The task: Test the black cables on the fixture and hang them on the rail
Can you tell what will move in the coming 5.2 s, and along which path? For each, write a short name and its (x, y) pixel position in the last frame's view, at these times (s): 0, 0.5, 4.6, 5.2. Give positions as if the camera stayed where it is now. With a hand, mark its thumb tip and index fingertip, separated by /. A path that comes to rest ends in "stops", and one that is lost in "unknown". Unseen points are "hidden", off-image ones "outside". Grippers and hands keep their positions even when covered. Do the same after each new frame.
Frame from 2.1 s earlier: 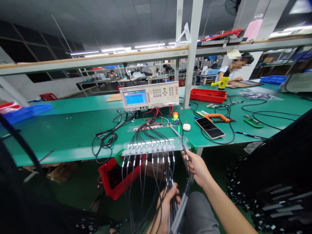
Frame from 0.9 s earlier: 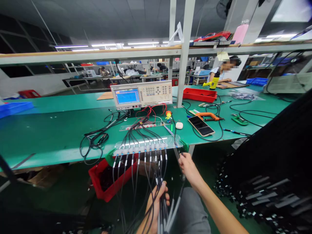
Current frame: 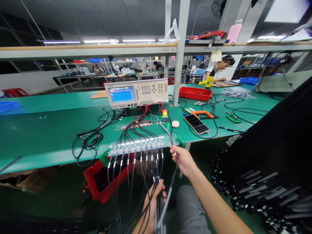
bundle of black cables: (159, 198) (158, 199) (160, 205) (163, 207)
right hand: (171, 145)/(170, 147) (176, 149)/(171, 153) (170, 146)/(171, 152) (171, 160)/(169, 162)

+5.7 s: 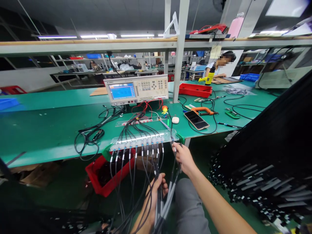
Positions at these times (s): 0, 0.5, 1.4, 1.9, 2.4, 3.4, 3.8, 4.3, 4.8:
right hand: (173, 142)/(173, 146) (173, 140)/(173, 144) (171, 138)/(170, 144) (173, 154)/(174, 160) (170, 152)/(170, 157) (173, 141)/(172, 144) (173, 140)/(170, 143) (173, 139)/(171, 143) (170, 150)/(172, 157)

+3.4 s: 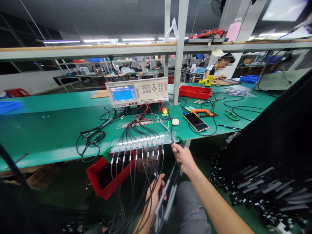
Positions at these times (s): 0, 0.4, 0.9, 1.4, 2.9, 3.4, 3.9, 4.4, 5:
left hand: (161, 176)/(164, 175) (162, 176)/(167, 178) (164, 176)/(168, 177) (165, 175)/(168, 177) (162, 174)/(166, 175) (163, 176)/(167, 174) (166, 176)/(167, 187) (166, 178)/(166, 184) (161, 173)/(162, 173)
right hand: (173, 143)/(172, 146) (174, 142)/(171, 145) (173, 141)/(171, 145) (170, 152)/(172, 159) (172, 144)/(176, 151) (174, 141)/(172, 146) (173, 142)/(171, 146) (170, 155)/(171, 161) (173, 146)/(172, 149)

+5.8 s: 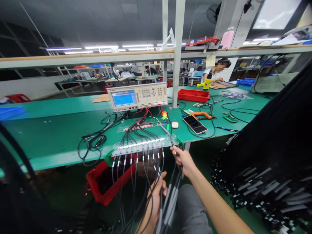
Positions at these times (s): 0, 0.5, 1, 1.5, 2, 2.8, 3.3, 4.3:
bundle of black cables: (164, 196) (164, 195) (164, 196) (166, 201) (165, 198) (164, 195) (164, 195) (161, 206)
left hand: (162, 175)/(167, 174) (161, 176)/(166, 174) (163, 178)/(167, 175) (168, 181)/(170, 178) (162, 178)/(165, 177) (162, 179)/(165, 176) (163, 180)/(164, 176) (165, 184)/(163, 181)
right hand: (173, 146)/(171, 149) (173, 146)/(171, 150) (171, 148)/(172, 154) (170, 164)/(172, 171) (176, 151)/(173, 152) (174, 148)/(171, 148) (174, 146)/(171, 148) (169, 157)/(169, 164)

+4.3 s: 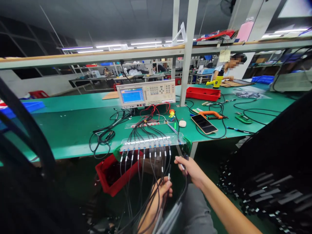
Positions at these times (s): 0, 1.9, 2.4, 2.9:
bundle of black cables: (167, 201) (169, 193) stops
right hand: (176, 154)/(176, 162) (179, 146)/(182, 152) (178, 144)/(182, 150) (180, 143)/(178, 148)

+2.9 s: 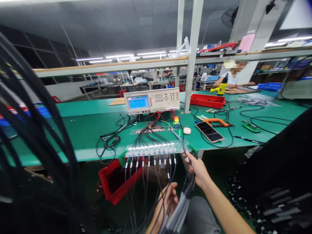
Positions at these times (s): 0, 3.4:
bundle of black cables: (176, 204) (162, 199)
left hand: (170, 183)/(173, 184) (136, 194)/(136, 193)

